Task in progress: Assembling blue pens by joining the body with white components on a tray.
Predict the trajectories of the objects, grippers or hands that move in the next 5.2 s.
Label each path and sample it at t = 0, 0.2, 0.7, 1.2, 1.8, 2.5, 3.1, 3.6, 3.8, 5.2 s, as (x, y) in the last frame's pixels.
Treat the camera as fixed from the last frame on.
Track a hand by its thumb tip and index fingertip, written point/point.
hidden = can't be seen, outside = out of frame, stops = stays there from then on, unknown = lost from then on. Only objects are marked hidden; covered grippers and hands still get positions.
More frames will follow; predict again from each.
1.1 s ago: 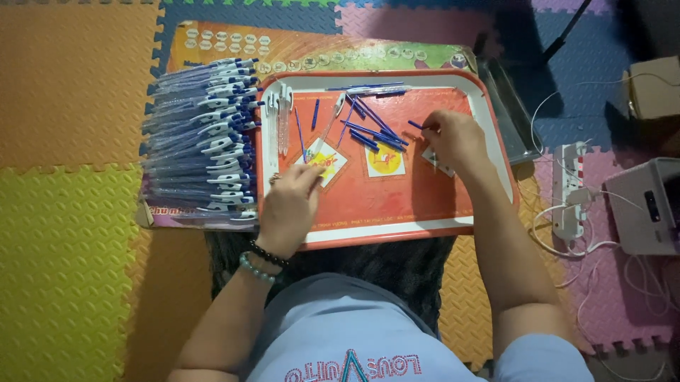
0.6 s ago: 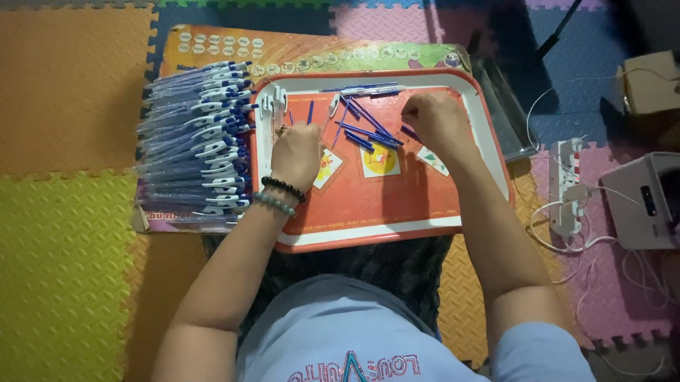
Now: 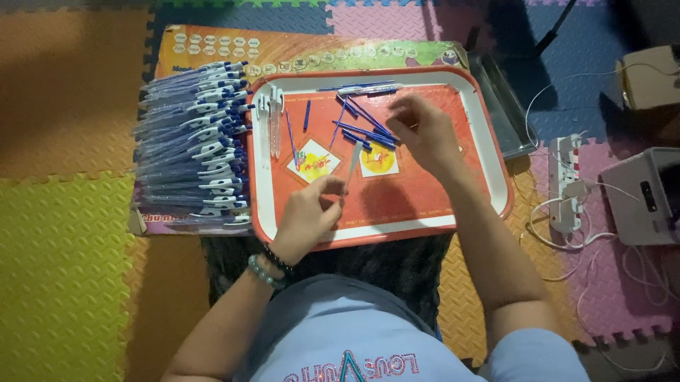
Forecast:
clear pen barrel with white clip: (348, 175) (349, 174) (342, 179) (316, 169) (310, 166) (336, 178) (341, 178) (345, 176) stops
thin blue ink refill: (292, 138) (292, 138) (292, 138) (292, 138) (328, 125) (370, 109) (373, 116) (366, 123) (357, 148) hidden
short blue pen plunger: (307, 116) (307, 116) (307, 116) (307, 116) hidden hidden hidden hidden hidden (371, 132)
left hand: (341, 206)/(345, 185) (341, 207)/(344, 188) (333, 208)/(339, 189) (323, 201)/(326, 179) (324, 199)/(324, 173) (334, 206)/(337, 177) stops
right hand: (388, 122)/(389, 105) (370, 138)/(370, 123) (355, 150)/(352, 141) (298, 137)/(292, 135) (327, 112)/(322, 106) (389, 87)/(395, 66) (388, 97)/(392, 78) (379, 108)/(382, 88) (365, 125)/(366, 108) (373, 139)/(373, 105)

